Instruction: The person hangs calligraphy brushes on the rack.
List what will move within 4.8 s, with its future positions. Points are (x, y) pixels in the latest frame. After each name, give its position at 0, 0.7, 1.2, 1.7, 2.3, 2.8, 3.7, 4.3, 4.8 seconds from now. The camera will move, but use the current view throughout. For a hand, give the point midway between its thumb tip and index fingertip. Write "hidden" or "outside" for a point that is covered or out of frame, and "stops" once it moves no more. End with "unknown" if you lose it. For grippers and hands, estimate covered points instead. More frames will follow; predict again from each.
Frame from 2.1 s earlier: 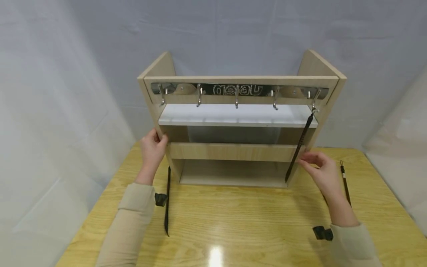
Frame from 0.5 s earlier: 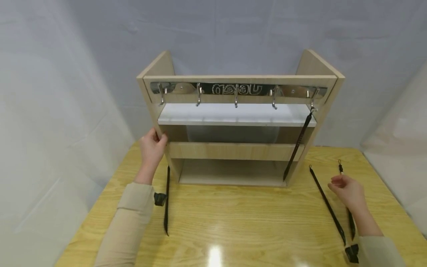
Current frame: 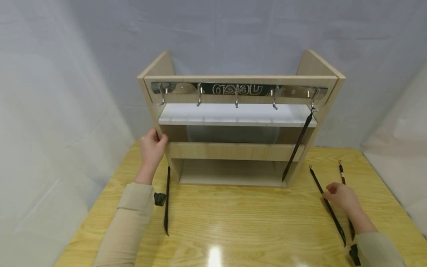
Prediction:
dark calligraphy brush: (328, 205) (328, 205) (328, 204) (328, 204) (327, 193) (324, 185) (310, 176) (294, 167) (284, 162)
right hand: (316, 189) (316, 194) (315, 194) (315, 193) (316, 184) (313, 179) (300, 175) (284, 168) (275, 163)

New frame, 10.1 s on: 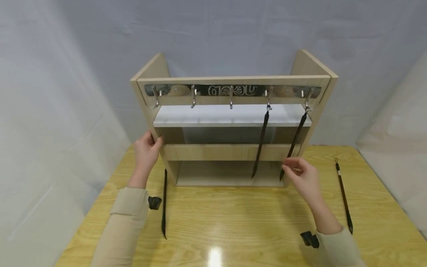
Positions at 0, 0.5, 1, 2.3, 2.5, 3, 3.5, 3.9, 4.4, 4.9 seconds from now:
brown calligraphy brush with white label: (344, 199) (344, 199) (344, 199) (344, 199) (343, 198) (343, 198) (343, 188) (334, 181) (324, 177) (309, 174)
right hand: (276, 162) (303, 173) (325, 182) (331, 193) (333, 194) (334, 194) (333, 186) (324, 181) (313, 180) (298, 181)

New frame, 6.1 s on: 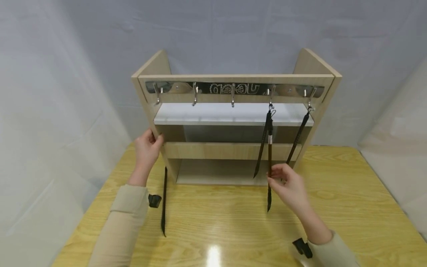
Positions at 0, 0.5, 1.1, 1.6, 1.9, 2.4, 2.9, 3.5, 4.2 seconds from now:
brown calligraphy brush with white label: (270, 165) (254, 161) (242, 161) (240, 162) (239, 161) (236, 156) (231, 149) stops
right hand: (262, 174) (248, 170) (238, 170) (235, 170) (233, 169) (229, 164) (225, 157) (225, 157) (250, 160)

